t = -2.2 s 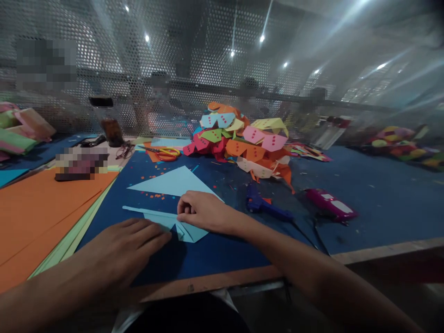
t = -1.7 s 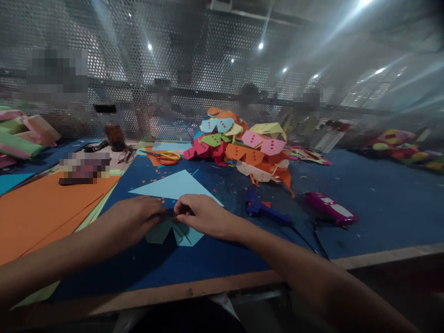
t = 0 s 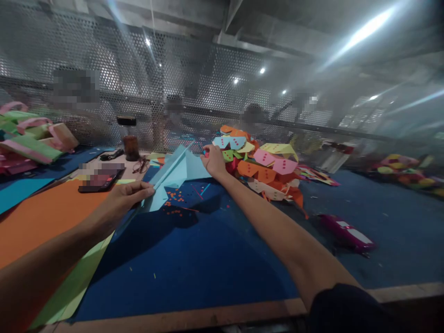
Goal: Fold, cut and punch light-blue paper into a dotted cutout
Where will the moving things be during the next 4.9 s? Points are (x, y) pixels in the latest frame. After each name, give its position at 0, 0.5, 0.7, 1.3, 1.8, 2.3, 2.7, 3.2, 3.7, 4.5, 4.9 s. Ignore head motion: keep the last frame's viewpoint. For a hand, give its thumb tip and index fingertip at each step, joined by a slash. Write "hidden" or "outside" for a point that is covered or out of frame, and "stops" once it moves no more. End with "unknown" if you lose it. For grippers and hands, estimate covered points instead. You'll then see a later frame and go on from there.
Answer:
folded light-blue paper glasses: (164, 183) (179, 203) (183, 209) (160, 188) (161, 189) (169, 196) (171, 200) (172, 201) (172, 201) (186, 219) (193, 235)
light-blue paper triangle: (190, 166) (172, 188) (172, 188) (185, 188) (187, 189) (189, 161) (200, 140) (187, 143) (184, 162) (193, 166) (193, 166)
left hand: (159, 190)/(154, 193) (174, 204)/(169, 210) (184, 210)/(178, 213) (163, 188)/(155, 193) (164, 191)/(158, 193) (170, 194)/(164, 201) (171, 196)/(166, 204) (171, 198)/(167, 204) (172, 198)/(168, 205) (188, 216)/(179, 222) (203, 212)/(190, 221)
right hand: (202, 155)/(202, 149) (196, 183)/(201, 195) (197, 187)/(202, 199) (205, 200)/(203, 190) (206, 198)/(203, 187) (203, 165)/(195, 158) (200, 144)/(195, 136) (196, 151)/(191, 147) (194, 162)/(195, 159) (194, 189)/(197, 196) (195, 199)/(201, 208)

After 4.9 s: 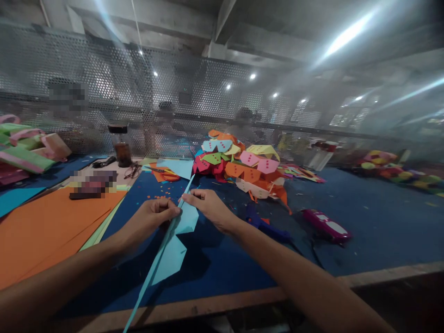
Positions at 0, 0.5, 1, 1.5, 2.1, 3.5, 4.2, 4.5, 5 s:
folded light-blue paper glasses: (176, 231) (174, 241) (171, 244) (171, 243) (175, 240) (179, 236) stops
left hand: (186, 210)/(175, 219) (184, 209)/(174, 218) (180, 212)/(170, 220) (179, 213)/(171, 218) (180, 212)/(174, 217) (184, 224)/(173, 232) (184, 226)/(174, 235) stops
right hand: (178, 198)/(186, 206) (177, 202)/(184, 209) (175, 208)/(178, 211) (178, 210)/(173, 210) (180, 203)/(176, 207) (186, 191)/(185, 209) (174, 207)/(185, 216) (176, 203)/(185, 213) (174, 208)/(184, 217)

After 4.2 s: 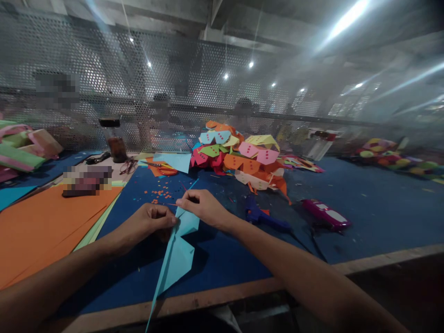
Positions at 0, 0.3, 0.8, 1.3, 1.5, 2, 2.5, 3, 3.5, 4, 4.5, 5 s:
folded light-blue paper glasses: (179, 235) (180, 233) (179, 234) (178, 233) (178, 232) (181, 228) (181, 227) (179, 218) (166, 197) stops
left hand: (183, 220)/(173, 229) (183, 222)/(173, 230) (182, 221)/(171, 231) (181, 220)/(171, 229) (181, 222)/(173, 229) (181, 223)/(174, 228) (182, 225)/(173, 227) (182, 216)/(172, 220) (166, 193)/(160, 202) stops
right hand: (172, 202)/(183, 210) (174, 198)/(184, 208) (171, 203)/(183, 211) (171, 204)/(184, 214) (174, 199)/(182, 213) (178, 193)/(188, 210) (184, 184)/(192, 207) (188, 182)/(192, 198) (181, 205)/(171, 204) (171, 222)/(166, 215) (171, 220)/(166, 219) (170, 221)/(169, 222)

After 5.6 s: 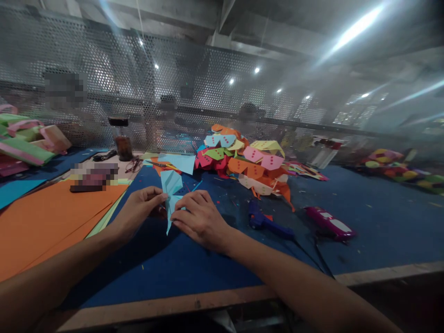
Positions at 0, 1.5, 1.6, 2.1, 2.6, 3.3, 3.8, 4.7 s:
left hand: (173, 195)/(167, 201) (174, 204)/(176, 205) (175, 205)/(175, 205) (173, 196)/(167, 202) (171, 190)/(165, 197) (172, 191)/(165, 199) stops
right hand: (173, 222)/(172, 218) (177, 214)/(179, 216) (177, 214)/(179, 216) (176, 210)/(178, 207) (171, 210)/(175, 207) (174, 211)/(177, 218) stops

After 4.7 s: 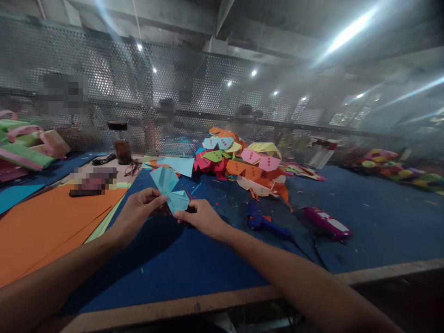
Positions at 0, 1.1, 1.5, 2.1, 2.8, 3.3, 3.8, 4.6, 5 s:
right hand: (174, 214)/(179, 223) (173, 213)/(175, 222) (179, 196)/(175, 219) (173, 215)/(178, 223) (172, 215)/(177, 223) (172, 216)/(175, 224) (172, 216)/(177, 224) (171, 208)/(174, 222) (173, 204)/(175, 224)

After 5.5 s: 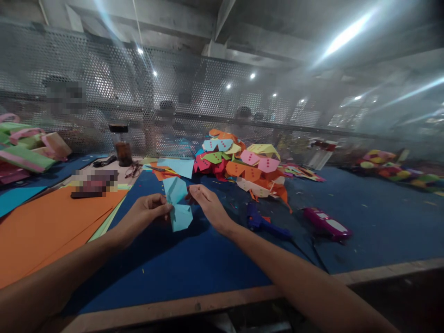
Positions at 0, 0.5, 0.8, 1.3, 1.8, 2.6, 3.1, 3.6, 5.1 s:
folded light-blue paper glasses: (176, 204) (182, 223) (182, 226) (182, 232) (182, 230) (181, 228) (181, 227) (182, 226) (172, 219)
left hand: (178, 205)/(166, 211) (183, 225)/(173, 226) (182, 228)/(173, 229) (184, 231)/(173, 232) (183, 230)/(172, 231) (183, 232)/(170, 229) (183, 231)/(170, 229) (184, 228)/(170, 228) (182, 218)/(174, 225)
right hand: (190, 187)/(186, 195) (187, 190)/(189, 201) (186, 193)/(187, 201) (182, 200)/(183, 207) (175, 208)/(185, 212) (185, 192)/(187, 213) (186, 192)/(198, 210) (187, 191)/(201, 207) (175, 213)/(173, 207)

